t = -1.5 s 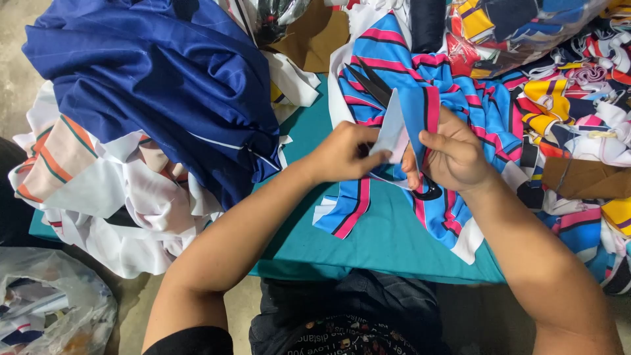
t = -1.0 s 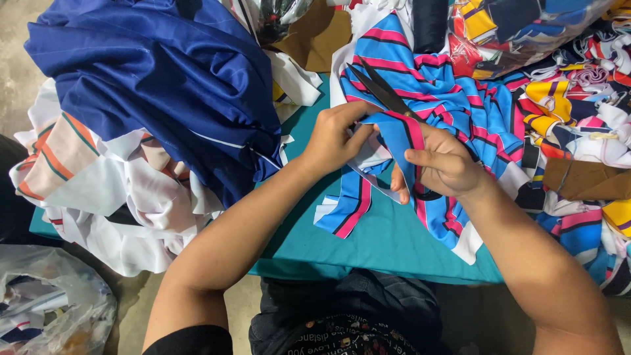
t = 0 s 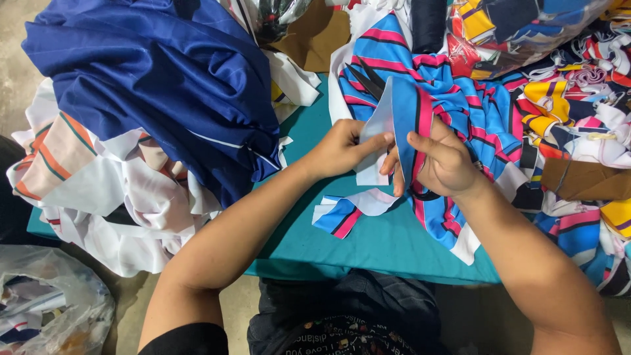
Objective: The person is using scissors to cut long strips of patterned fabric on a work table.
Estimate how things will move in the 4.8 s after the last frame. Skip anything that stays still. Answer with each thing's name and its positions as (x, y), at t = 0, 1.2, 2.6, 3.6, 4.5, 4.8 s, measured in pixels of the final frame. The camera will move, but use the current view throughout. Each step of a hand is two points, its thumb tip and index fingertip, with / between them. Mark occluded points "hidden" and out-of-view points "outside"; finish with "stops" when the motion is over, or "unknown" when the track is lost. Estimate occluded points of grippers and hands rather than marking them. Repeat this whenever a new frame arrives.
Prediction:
long blue fabric strip with pink and black stripes: (406, 110) (373, 130) (375, 136) (379, 129) (385, 147) (384, 142)
left hand: (395, 138)/(373, 159) (345, 99)/(359, 85) (364, 104)/(356, 115) (362, 115)/(359, 107) (381, 137)/(395, 124) (364, 117)/(371, 114)
right hand: (409, 136)/(393, 126) (367, 161)/(378, 173) (375, 154)/(375, 155) (386, 141)/(387, 145) (381, 138)/(386, 151) (388, 135)/(389, 149)

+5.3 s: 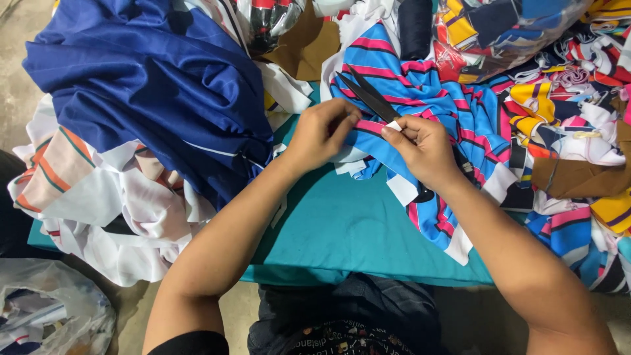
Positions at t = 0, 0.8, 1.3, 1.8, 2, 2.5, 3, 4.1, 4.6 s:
long blue fabric strip with pink and black stripes: (373, 141) (382, 155) (374, 143) (371, 147) (371, 147) (367, 145) (365, 145) (387, 155) (390, 160)
left hand: (355, 116)/(361, 116) (385, 155)/(384, 132) (355, 120)/(364, 114) (368, 136)/(382, 114) (365, 127)/(371, 126) (358, 119)/(363, 120) (353, 117)/(359, 118) (361, 142)/(367, 138) (377, 151)/(371, 149)
right hand: (384, 128)/(385, 141) (388, 125)/(384, 139) (406, 110)/(397, 120) (386, 127)/(381, 130) (383, 131)/(386, 135) (376, 138)/(385, 135) (381, 144)/(388, 149) (401, 114)/(391, 110) (389, 130)/(388, 125)

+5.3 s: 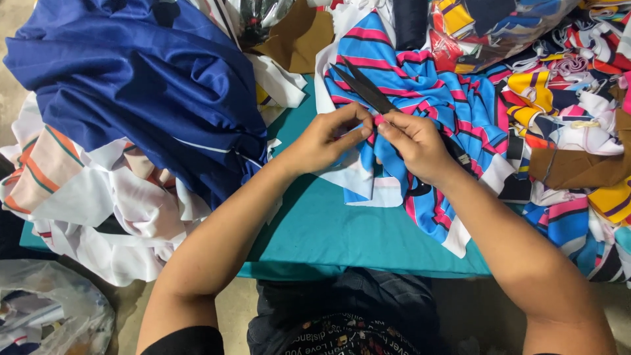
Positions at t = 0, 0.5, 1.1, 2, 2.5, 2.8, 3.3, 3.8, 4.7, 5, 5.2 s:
long blue fabric strip with pink and black stripes: (380, 156) (364, 131) (409, 129) (379, 132) (464, 143) (485, 157) (432, 125) (393, 137) (413, 178) (413, 183) (412, 188)
left hand: (369, 131)/(373, 129) (307, 81)/(310, 86) (329, 92)/(333, 93) (367, 128)/(389, 110) (349, 137)/(353, 117) (336, 123)/(345, 118) (341, 110)/(349, 118) (357, 109)/(358, 115) (363, 112)/(367, 124) (369, 122)/(368, 131) (370, 122)/(369, 130)
right hand: (383, 124)/(374, 128) (391, 165)/(380, 169) (416, 105)/(469, 43) (385, 146)/(390, 91) (516, 56)/(515, 73) (613, 67)/(615, 71) (429, 92)/(424, 95) (379, 121)/(371, 120) (377, 122)/(374, 118) (377, 139)/(368, 132) (361, 143)/(360, 139)

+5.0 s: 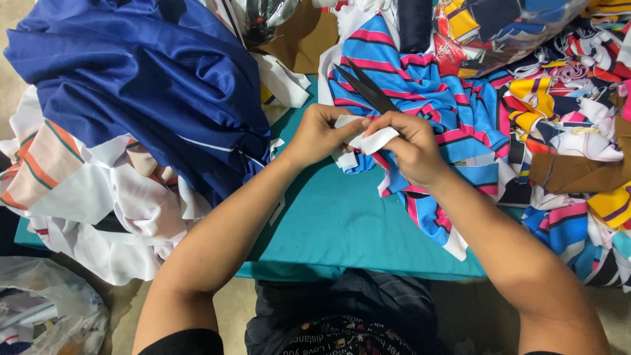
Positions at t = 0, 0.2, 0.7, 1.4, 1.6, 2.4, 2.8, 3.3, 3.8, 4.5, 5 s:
long blue fabric strip with pink and black stripes: (409, 182) (409, 188) (404, 180) (402, 177) (399, 176) (401, 175) (389, 166) (355, 129) (356, 121) (374, 101) (402, 106)
left hand: (367, 122)/(366, 131) (368, 122)/(367, 130) (363, 111)/(372, 119) (363, 120)/(372, 116) (363, 120)/(365, 120) (363, 123)/(369, 116) (338, 105)/(344, 98) (247, 53)/(251, 59) (223, 44)/(225, 49) (227, 48)/(230, 54) (256, 92)/(258, 93)
right hand: (375, 138)/(366, 131) (359, 143)/(358, 138) (369, 117)/(370, 129) (372, 117)/(375, 118) (370, 119)/(374, 118) (373, 120)/(377, 121) (363, 137)/(369, 128) (412, 171)/(408, 172) (483, 208)/(471, 201) (511, 144)/(521, 127) (545, 109)/(551, 103)

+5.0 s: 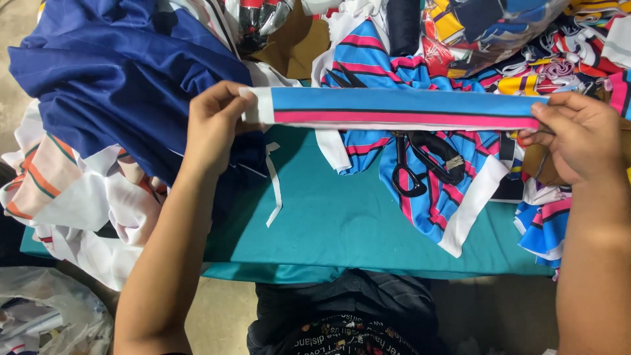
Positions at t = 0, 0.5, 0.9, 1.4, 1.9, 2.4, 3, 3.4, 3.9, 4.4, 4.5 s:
long blue fabric strip with pink and black stripes: (394, 108) (439, 125) (429, 131) (418, 128) (415, 138) (421, 142) stops
left hand: (252, 99)/(253, 100) (300, 135)/(301, 140) (298, 133)/(298, 136) (285, 126)/(283, 130) (286, 137)/(283, 140) (331, 149)/(327, 132) (413, 159)/(420, 125) (410, 144)/(416, 126) (397, 134)/(406, 122) (300, 156)/(299, 136) (298, 159)/(292, 147)
right hand: (536, 106)/(541, 100) (575, 87)/(586, 85) (553, 74)/(563, 69) (546, 115)/(555, 108) (540, 121)/(546, 112) (532, 119)/(537, 114) (537, 116)/(542, 112) (538, 116)/(542, 112) (540, 114)/(544, 111) stops

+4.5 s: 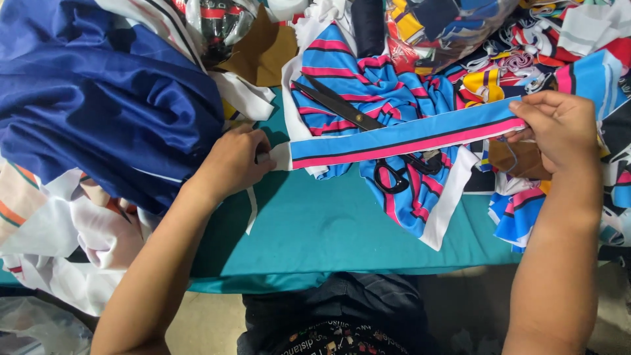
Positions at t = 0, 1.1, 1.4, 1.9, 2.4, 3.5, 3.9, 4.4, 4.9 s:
long blue fabric strip with pink and black stripes: (396, 140) (400, 137) (399, 138) (399, 139) (394, 143) (398, 144) (400, 145) (406, 145) (409, 148)
left hand: (274, 165)/(267, 153) (273, 161)/(279, 160) (276, 160)/(281, 161) (281, 160)/(281, 159) (273, 156)/(276, 154) (267, 158)/(268, 153) (266, 159)/(268, 154) (267, 160)/(268, 154) (286, 170)/(281, 154)
right hand: (509, 102)/(514, 102) (522, 99)/(526, 97) (519, 100)/(524, 96) (512, 104)/(518, 100) (512, 104)/(519, 99) (517, 111)/(526, 105) (512, 121)/(522, 107) (538, 109)/(543, 107) (536, 108)/(538, 108)

